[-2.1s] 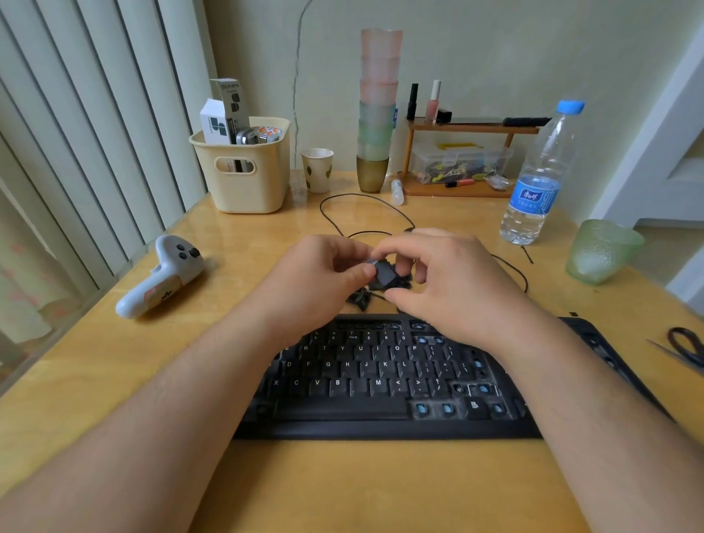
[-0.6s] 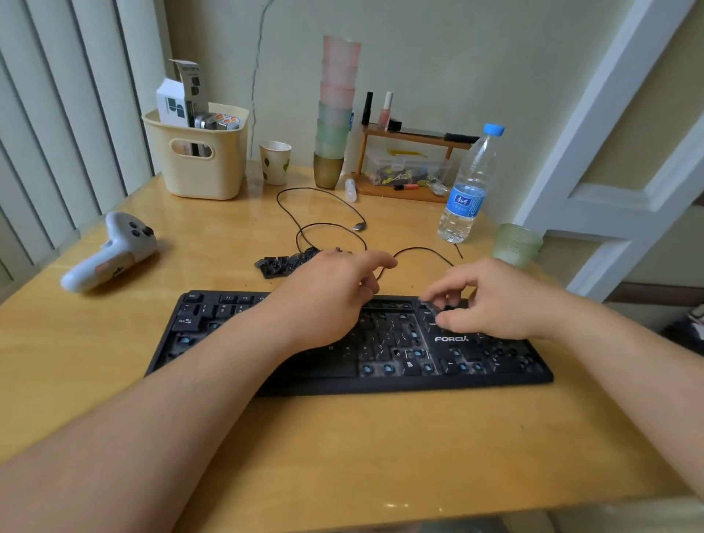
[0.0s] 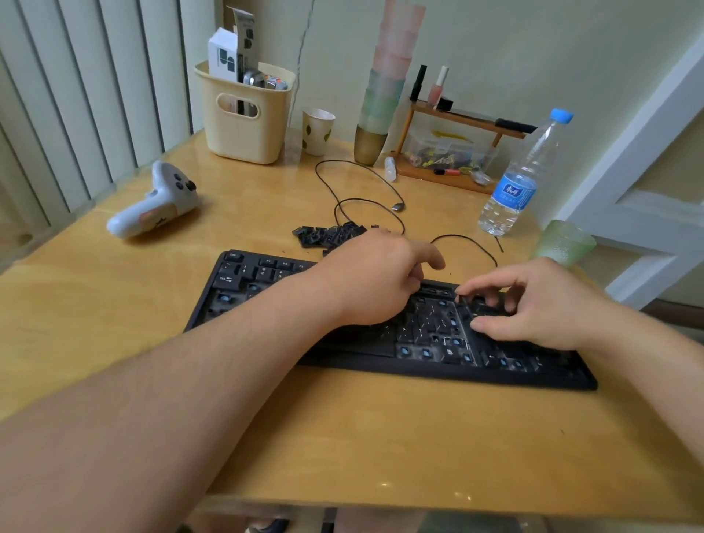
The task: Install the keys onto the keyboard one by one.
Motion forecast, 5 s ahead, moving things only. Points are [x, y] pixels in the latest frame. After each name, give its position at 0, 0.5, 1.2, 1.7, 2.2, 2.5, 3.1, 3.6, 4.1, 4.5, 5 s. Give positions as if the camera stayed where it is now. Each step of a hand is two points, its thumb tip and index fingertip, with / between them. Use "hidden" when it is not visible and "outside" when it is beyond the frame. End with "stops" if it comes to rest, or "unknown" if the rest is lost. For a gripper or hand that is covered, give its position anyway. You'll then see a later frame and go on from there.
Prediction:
large black Enter keycap: [481, 307] [470, 309] [477, 299] [470, 309] [459, 316] [454, 320] [458, 322] [455, 321] [459, 321] [457, 325] [458, 319]
left hand: [412, 271]/[440, 256] [414, 293]/[432, 292] [416, 296]/[431, 295] [415, 289]/[430, 289] [414, 292]/[429, 291] [415, 292]/[429, 293] [420, 295]/[435, 295] [428, 297]/[450, 294] [424, 293]/[448, 293] [425, 295]/[447, 296] [416, 282]/[434, 281]
right hand: [469, 325]/[457, 292] [459, 321]/[442, 303] [465, 320]/[441, 292] [462, 329]/[446, 301] [456, 334]/[441, 304] [457, 330]/[447, 318] [460, 324]/[453, 317] [452, 324]/[444, 314] [458, 301]/[465, 302] [446, 318]/[462, 316] [434, 273]/[443, 274]

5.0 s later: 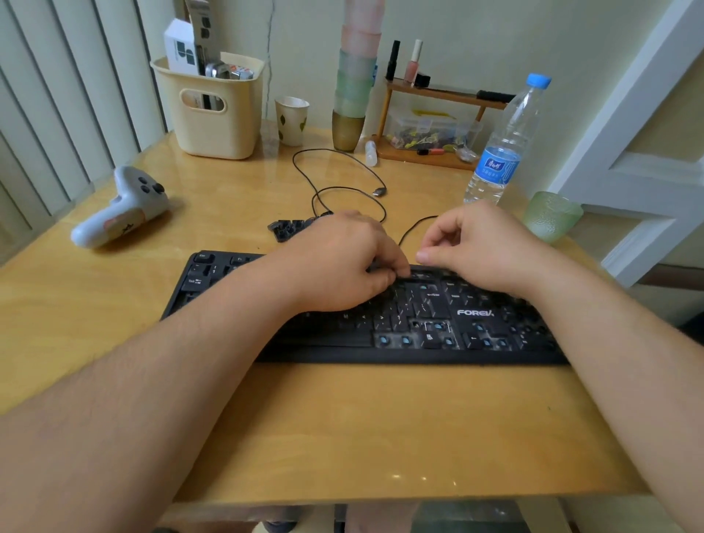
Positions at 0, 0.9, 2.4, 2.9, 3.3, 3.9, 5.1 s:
black Ctrl keycap: hidden hidden [379, 205] [381, 203] [378, 198] [372, 195] [171, 333]
left hand: [393, 270]/[411, 268] [347, 232]/[364, 228] [388, 232]/[377, 198] [362, 211]/[387, 186] [354, 199]/[364, 173] [360, 198]/[366, 193] [139, 314]/[154, 314]
right hand: [412, 259]/[422, 259] [368, 249]/[374, 255] [381, 216]/[373, 190] [376, 215]/[389, 178] [369, 217]/[374, 184] [369, 230]/[378, 167] [153, 338]/[173, 317]

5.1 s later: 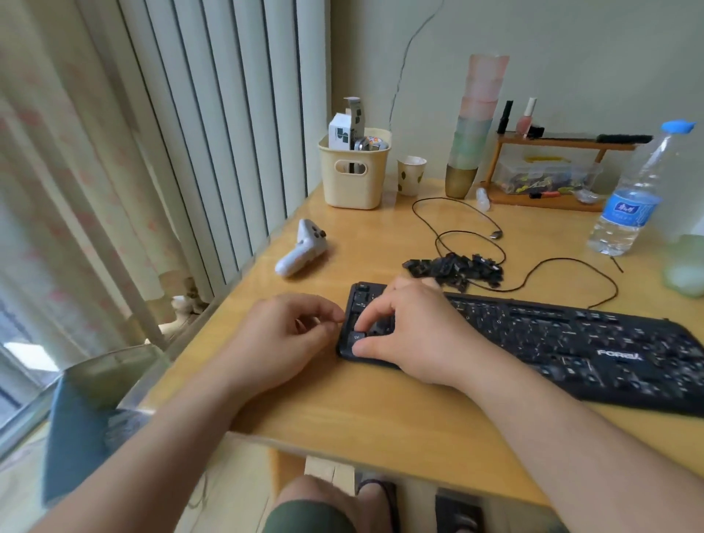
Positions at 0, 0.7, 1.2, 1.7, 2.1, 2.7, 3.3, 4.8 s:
left hand: [332, 322]/[343, 323] [346, 340]/[347, 342] [343, 343]/[343, 346] [343, 345]/[335, 320] [334, 349]/[338, 323] [341, 348]/[342, 326] stops
right hand: [346, 341]/[355, 327] [342, 341]/[357, 340] [350, 343]/[355, 340] [352, 338]/[358, 330] [343, 347]/[354, 342] [340, 341]/[354, 338] [350, 328]/[356, 331] [343, 330]/[355, 332]

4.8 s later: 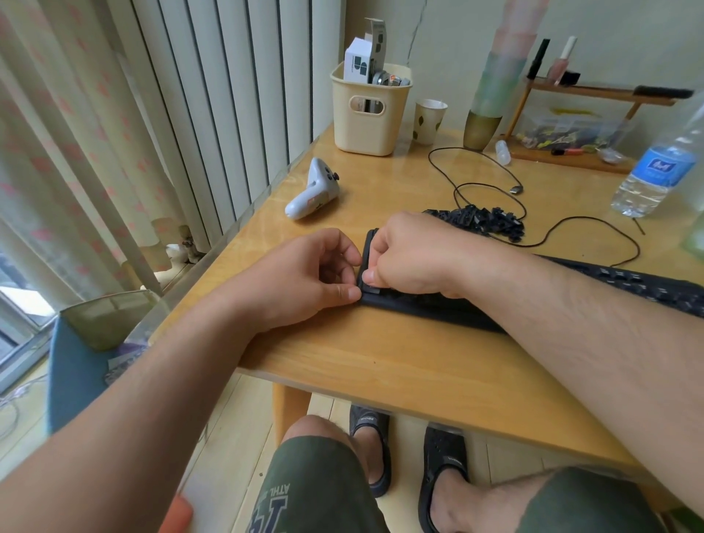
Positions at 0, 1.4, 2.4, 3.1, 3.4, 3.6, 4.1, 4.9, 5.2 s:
small black function keycap: hidden hidden hidden [493, 197] [495, 203] [493, 208] [496, 207] [576, 254] [566, 266]
left hand: [359, 294]/[359, 268] [355, 287]/[358, 270] [445, 201]/[443, 198] [488, 200]/[483, 204] [491, 210]/[490, 212] [493, 208]/[492, 207] [492, 199]/[491, 206] [501, 251]/[515, 248] [503, 245]/[514, 245]
right hand: [361, 275]/[373, 277] [365, 282]/[388, 270] [484, 246]/[471, 239] [491, 201]/[492, 181] [498, 210]/[494, 206] [497, 210]/[489, 206] [492, 217]/[492, 202] [576, 263]/[579, 255] [563, 272]/[567, 265]

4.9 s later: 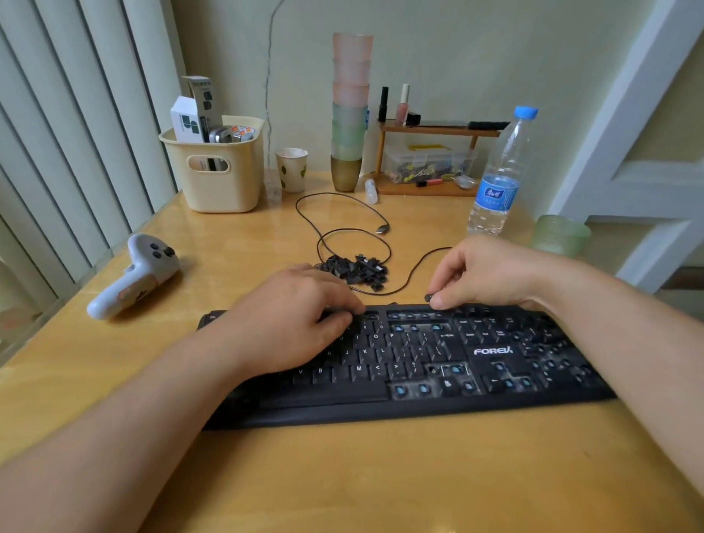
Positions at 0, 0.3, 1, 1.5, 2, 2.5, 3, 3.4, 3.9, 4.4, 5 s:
small black function keycap: [429, 298] [422, 313] [426, 315] stops
wide black Shift keycap: hidden hidden hidden hidden hidden hidden [330, 245] [337, 252] [333, 264] [341, 254] [310, 280]
left hand: [349, 313]/[366, 306] [349, 308]/[364, 304] [350, 310]/[363, 304] [350, 309]/[362, 303] [326, 295]/[342, 294] [247, 260]/[274, 261] [318, 273]/[321, 247] [329, 270]/[322, 249] [322, 269]/[327, 240] [320, 265]/[324, 257] [292, 288]/[299, 281]
right hand: [430, 308]/[431, 299] [420, 319]/[421, 312] [424, 317]/[426, 309] [425, 310]/[434, 302] [399, 292]/[414, 286] [325, 274]/[301, 262] [334, 248]/[326, 228] [350, 258]/[337, 242] [343, 273]/[343, 254] [337, 270]/[344, 242] [307, 289]/[304, 278]

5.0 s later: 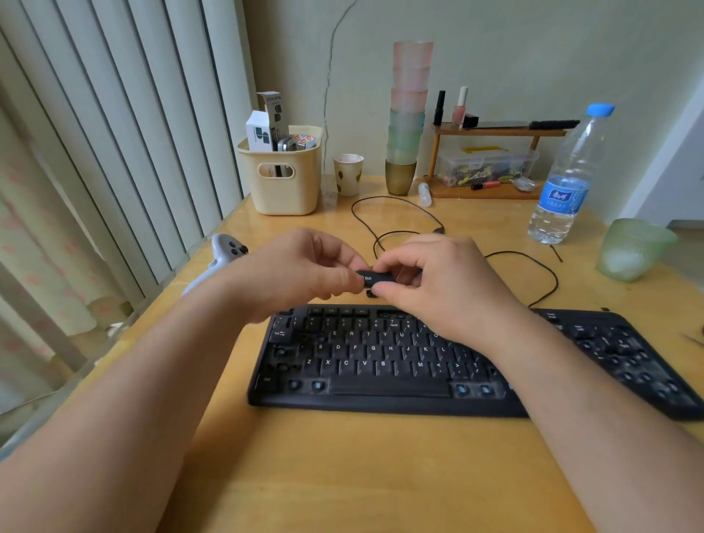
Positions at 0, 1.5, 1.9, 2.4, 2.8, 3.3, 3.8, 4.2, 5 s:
wide black Shift keycap: [375, 278] [280, 363] stops
black Q keycap: hidden hidden hidden hidden hidden [344, 276] [383, 273] [402, 269] [397, 267]
left hand: [358, 284]/[364, 279] [270, 353]/[268, 356] [270, 349]/[261, 349] [286, 352]/[254, 339] [321, 270]/[325, 266] [339, 275]/[350, 264] [374, 285]/[392, 243] [390, 283]/[395, 236] [388, 264]/[387, 241]
right hand: [373, 286]/[370, 275] [279, 355]/[283, 354] [277, 357]/[287, 348] [374, 280]/[392, 282] [408, 274]/[416, 280] [412, 283]/[420, 292] [400, 273]/[392, 255] [409, 266]/[402, 251] [401, 275]/[393, 258]

